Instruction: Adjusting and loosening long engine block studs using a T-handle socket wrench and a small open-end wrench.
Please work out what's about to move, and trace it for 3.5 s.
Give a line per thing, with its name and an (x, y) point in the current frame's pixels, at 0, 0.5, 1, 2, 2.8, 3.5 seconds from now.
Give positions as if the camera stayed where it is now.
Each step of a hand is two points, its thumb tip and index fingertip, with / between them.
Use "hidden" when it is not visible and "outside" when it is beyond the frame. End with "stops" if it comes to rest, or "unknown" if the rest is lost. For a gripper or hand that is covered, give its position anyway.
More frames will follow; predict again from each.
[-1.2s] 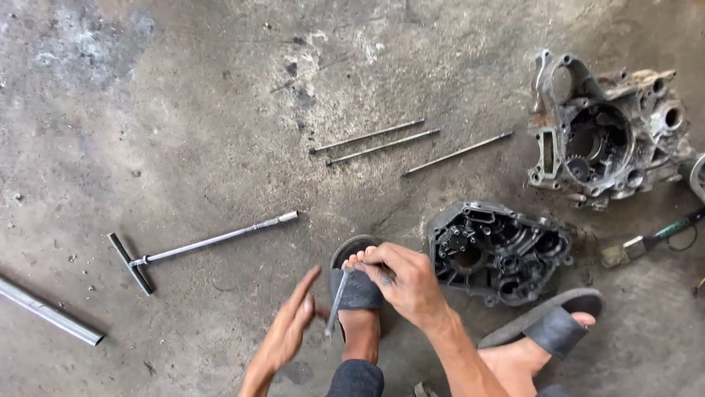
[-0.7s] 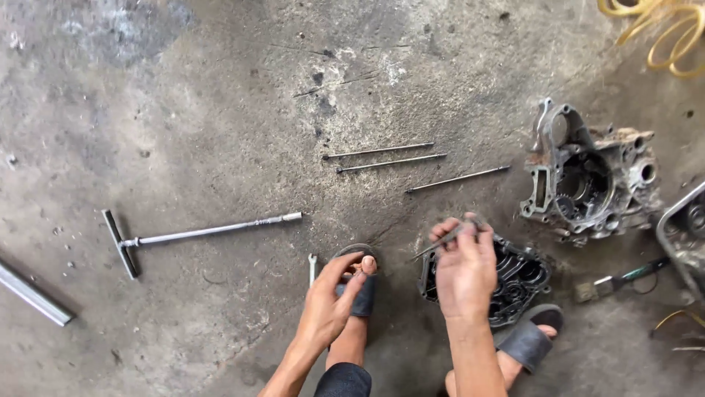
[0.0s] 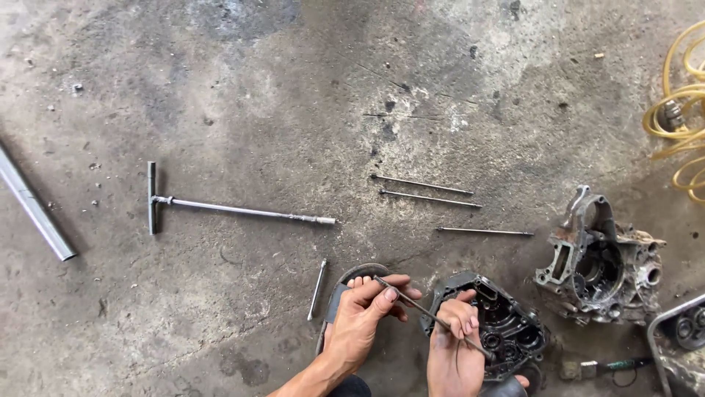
small open-end wrench: (317, 290) (317, 290) (317, 290) (317, 290) (317, 290) (316, 268)
long engine stud: (430, 315) (392, 347) (399, 315) (395, 193) hidden hidden
bunch of long engine studs: (426, 192) (426, 192) (426, 192) (415, 199) (441, 228) (200, 225)
long engine stud: (485, 232) (485, 232) (485, 232) (478, 235) (456, 245) hidden
left hand: (395, 294)/(407, 283) (408, 326)/(403, 331) (398, 321)/(391, 317) (422, 202)/(427, 191) (444, 241)/(433, 247) (226, 225)/(213, 214)
right hand: (476, 311)/(477, 297) (424, 320)/(413, 301) (414, 315)/(406, 306) (460, 241)/(458, 233) (463, 239)/(453, 236) (308, 280)/(313, 285)

